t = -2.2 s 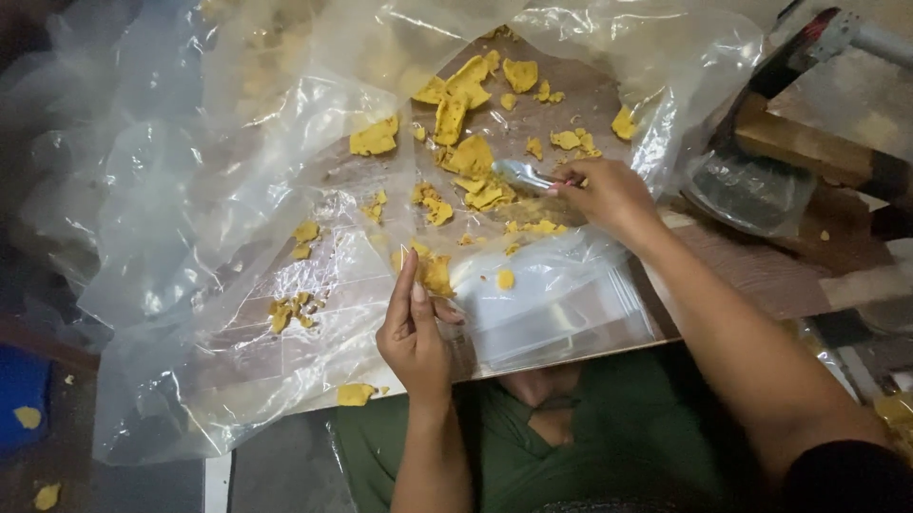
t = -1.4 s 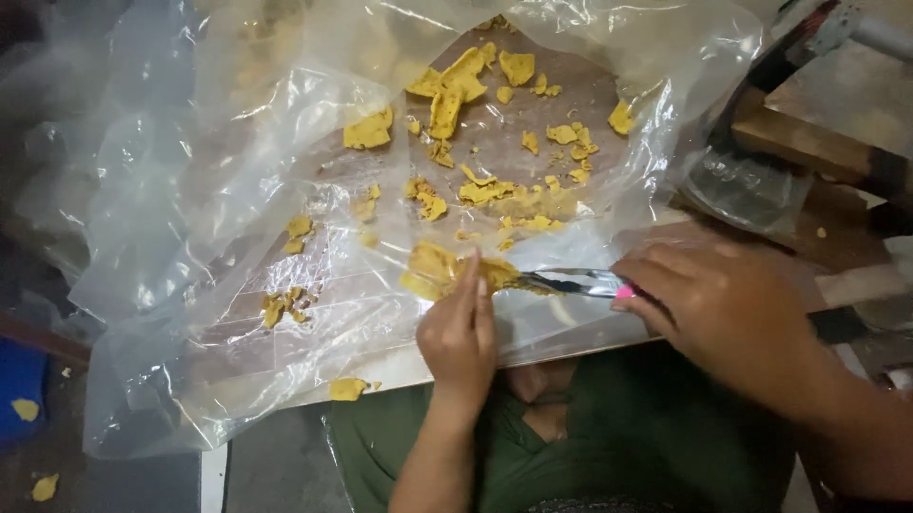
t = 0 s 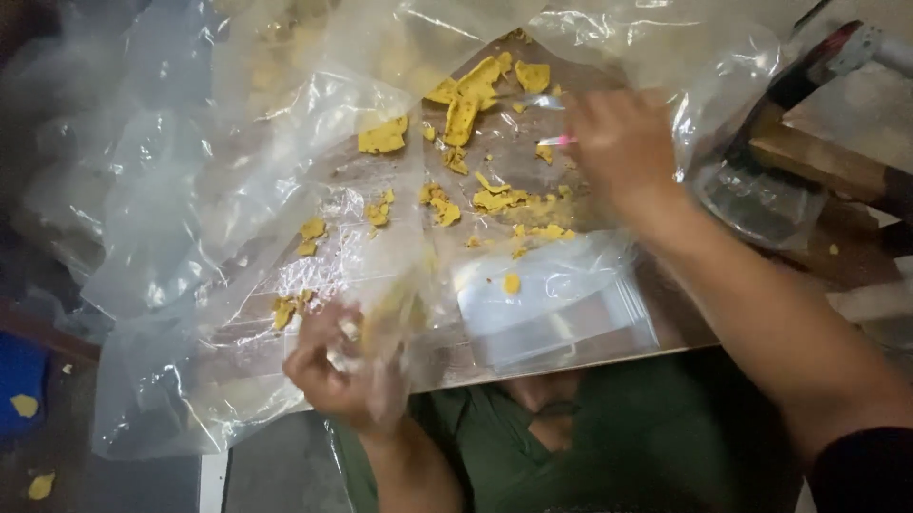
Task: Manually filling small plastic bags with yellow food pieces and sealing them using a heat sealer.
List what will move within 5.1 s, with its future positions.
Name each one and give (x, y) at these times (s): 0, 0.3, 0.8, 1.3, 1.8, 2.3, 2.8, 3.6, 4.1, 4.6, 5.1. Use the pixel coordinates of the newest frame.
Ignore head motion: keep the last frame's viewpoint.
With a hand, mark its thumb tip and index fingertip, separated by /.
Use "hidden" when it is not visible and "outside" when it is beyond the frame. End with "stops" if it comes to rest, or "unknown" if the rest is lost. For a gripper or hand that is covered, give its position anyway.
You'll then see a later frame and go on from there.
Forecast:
metal tongs with pink band: (549, 125) (489, 121) (611, 135) (711, 226) (646, 160) (534, 204) (609, 155) (771, 295) (802, 340) (807, 339) (739, 303)
small clear plastic bag: (392, 325) (457, 332) (500, 301) (521, 306) (437, 301) (439, 293) (476, 287) (599, 304) (657, 315) (660, 341) (592, 323)
long yellow chip: (469, 98) (467, 98) (514, 124) (591, 246) (438, 297) (435, 288) (476, 274) (622, 306) (684, 319) (692, 337) (614, 306)
left hand: (392, 325)/(338, 328) (400, 352)/(420, 283) (457, 289)/(456, 268) (501, 305)/(479, 279) (415, 344)/(381, 305) (393, 331)/(384, 278) (459, 298)/(436, 270) (591, 324)/(555, 287) (641, 336)/(605, 296) (639, 342)/(618, 305) (559, 307)/(553, 283)
right hand: (577, 144)/(570, 97) (519, 124)/(511, 100) (644, 159)/(632, 132) (764, 229)/(726, 204) (676, 191)/(666, 158) (554, 219)/(552, 200) (642, 173)/(624, 153) (812, 335)/(771, 271) (820, 383)/(786, 315) (841, 375)/(803, 290) (751, 326)/(758, 292)

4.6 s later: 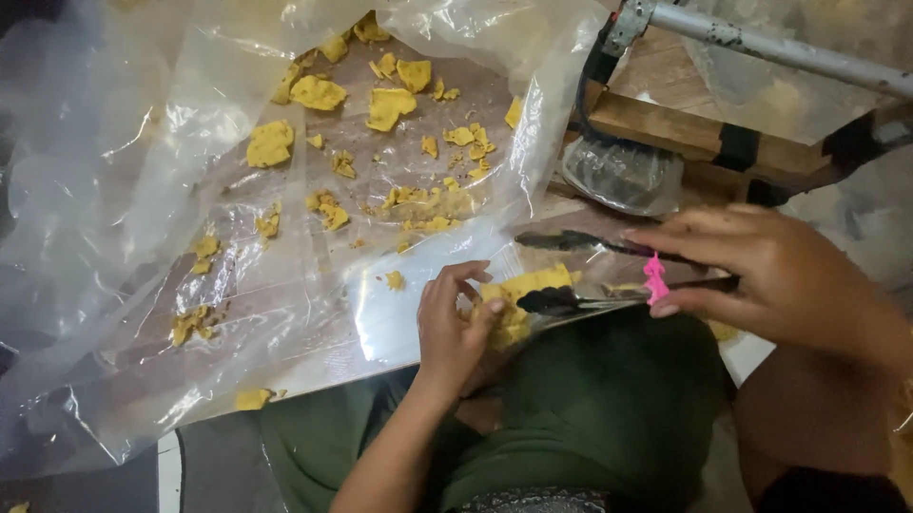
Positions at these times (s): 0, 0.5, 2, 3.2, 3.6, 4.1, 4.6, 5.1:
metal tongs with pink band: (616, 275) (619, 252) (635, 277) stops
small clear plastic bag: (525, 296) (464, 288) (650, 221) (693, 161) (692, 158) (691, 165) (622, 249) (570, 271)
long yellow chip: (528, 288) (465, 269) (655, 218) (717, 139) (719, 134) (720, 141) (639, 206) (571, 260)
left hand: (506, 300)/(486, 269) (426, 278)/(427, 256) (607, 179)/(621, 164) (675, 49)/(675, 51) (682, 42)/(682, 43) (687, 51)/(679, 55) (614, 218)/(618, 210) (489, 252)/(473, 205)
right hand: (669, 305)/(636, 231) (639, 272)/(649, 240) (736, 197)/(733, 194) (829, 87)/(827, 92) (836, 83)/(829, 87) (833, 95)/(828, 97) (665, 191)/(658, 200) (577, 291)/(628, 223)

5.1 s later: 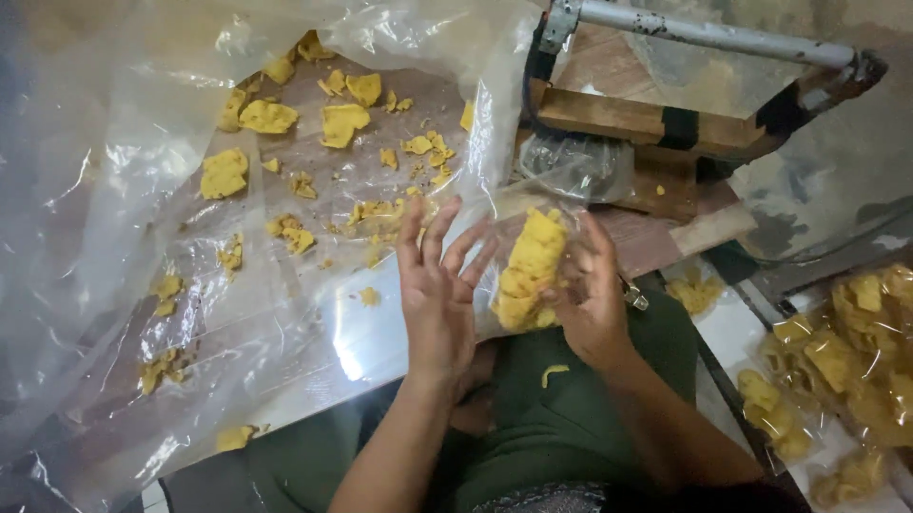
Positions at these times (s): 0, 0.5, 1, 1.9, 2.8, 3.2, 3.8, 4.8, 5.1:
metal tongs with pink band: (628, 289) (628, 289) (628, 289) (628, 289) (628, 289) (628, 289) (628, 289) (628, 289) (565, 249)
small clear plastic bag: (534, 266) (532, 305) (603, 328) outside hidden hidden hidden hidden hidden
small clear plastic bag: hidden hidden hidden hidden (415, 317) (421, 304) (405, 296) (446, 338) (368, 340)
long yellow chip: (532, 256) (534, 298) (599, 319) hidden hidden hidden hidden hidden hidden
left hand: (445, 258)/(428, 214) (555, 311)/(518, 270) (601, 346)/(572, 279) (626, 389)/(635, 338) (404, 345)/(402, 333) (403, 338)/(399, 319) (332, 334)/(336, 322) (425, 334)/(445, 315) (341, 365)/(341, 345)
right hand: (542, 286)/(582, 215) (558, 328)/(567, 269) (605, 343)/(628, 285) (890, 304)/(894, 287) (445, 316)/(440, 313) (449, 314)/(454, 307) (472, 256)/(473, 250) (505, 316)/(482, 265) (564, 265)/(583, 218)

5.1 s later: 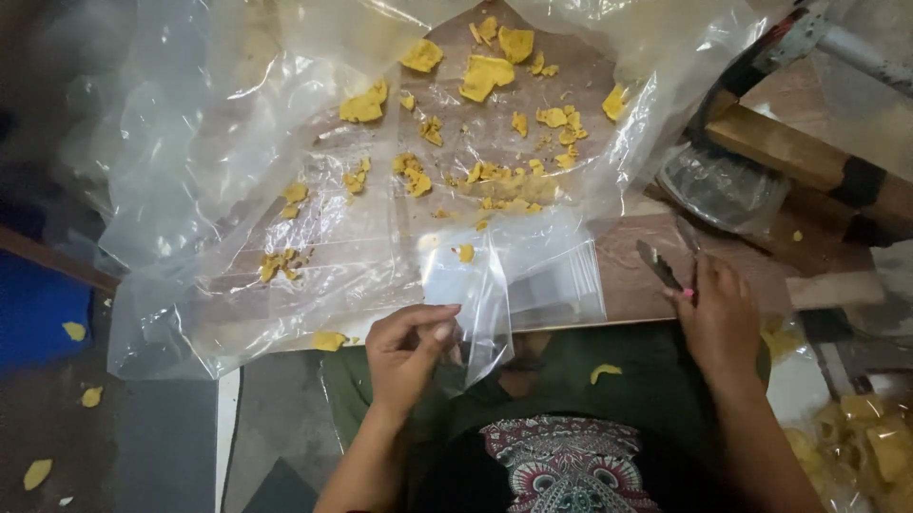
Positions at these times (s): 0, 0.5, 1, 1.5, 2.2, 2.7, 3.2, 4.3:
metal tongs with pink band: (673, 278) (713, 310) (474, 78) hidden hidden hidden (490, 94) (736, 288)
small clear plastic bag: (481, 316) (460, 293) (484, 285) (483, 285) (475, 281) (479, 275) (480, 283) (527, 355)
left hand: (449, 331)/(453, 313) (437, 299)/(442, 287) (464, 302)/(467, 288) (464, 317)/(468, 306) (453, 317)/(457, 307) (456, 314)/(463, 301) (454, 292)/(460, 280) (453, 316)/(474, 310)
right hand: (666, 294)/(704, 253) (710, 344)/(719, 295) (485, 105)/(492, 70) (494, 26)/(507, 19) (499, 101)/(514, 82) (466, 65)/(487, 41) (507, 119)/(495, 53) (613, 304)/(613, 292)

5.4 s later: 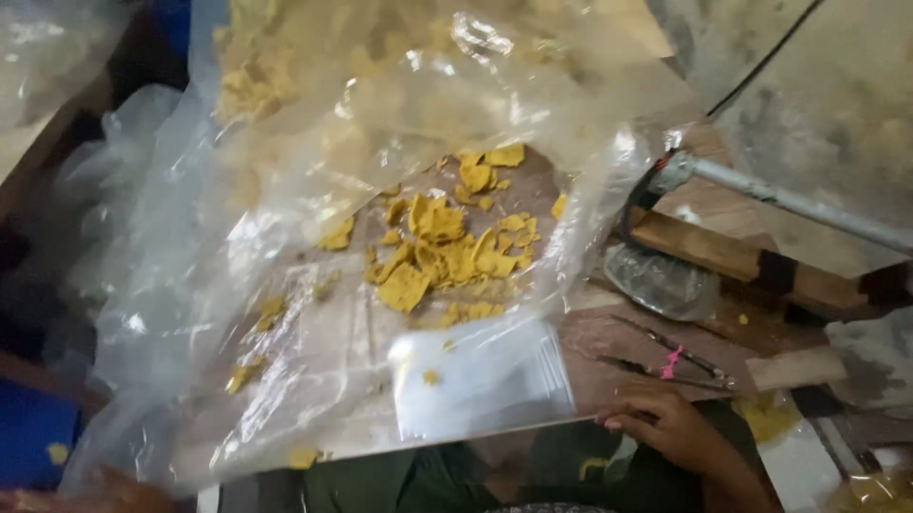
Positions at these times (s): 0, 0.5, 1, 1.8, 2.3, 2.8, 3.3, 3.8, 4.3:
metal tongs with pink band: (671, 361) (671, 361) (671, 361) (671, 361) (671, 361) (666, 374) (519, 260) (505, 242) (487, 305)
small clear plastic bag: hidden hidden hidden (511, 428) (602, 436) (416, 406) (397, 344) (422, 303) (427, 283)
right hand: (611, 424)/(605, 421) (632, 413)/(620, 400) (641, 410)/(621, 400) (595, 390)/(608, 353) (597, 417)/(604, 390) (681, 405)/(694, 363) (529, 272)/(532, 242) (529, 269)/(525, 245) (515, 321)/(507, 303)

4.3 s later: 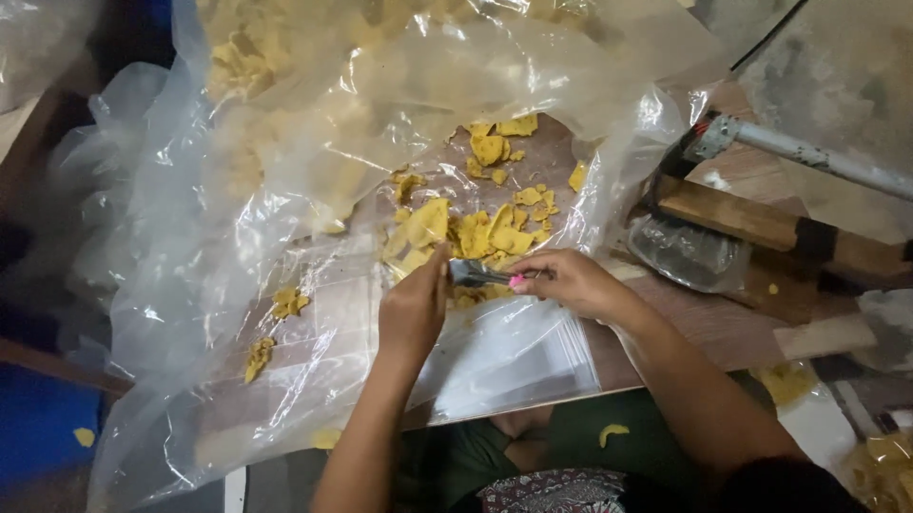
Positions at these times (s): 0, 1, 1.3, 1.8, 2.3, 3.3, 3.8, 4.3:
metal tongs with pink band: (489, 275) (497, 287) (516, 300) (511, 304) (547, 258) (536, 245) (570, 366) (571, 364)
small clear plastic bag: (425, 254) (426, 280) (429, 278) (424, 293) (386, 294) (461, 380) (499, 439) (499, 434)
left hand: (441, 267)/(442, 243) (402, 264)/(402, 238) (438, 273)/(438, 242) (466, 343)/(424, 295) (420, 313)/(346, 267) (397, 336)/(500, 315) (466, 385)/(562, 391) (468, 399)/(537, 364)
right hand: (519, 291)/(511, 272) (536, 297)/(526, 271) (546, 311)/(538, 286) (536, 317)/(528, 297) (569, 288)/(564, 248) (573, 264)/(557, 247) (609, 346)/(582, 345) (626, 348)/(601, 328)

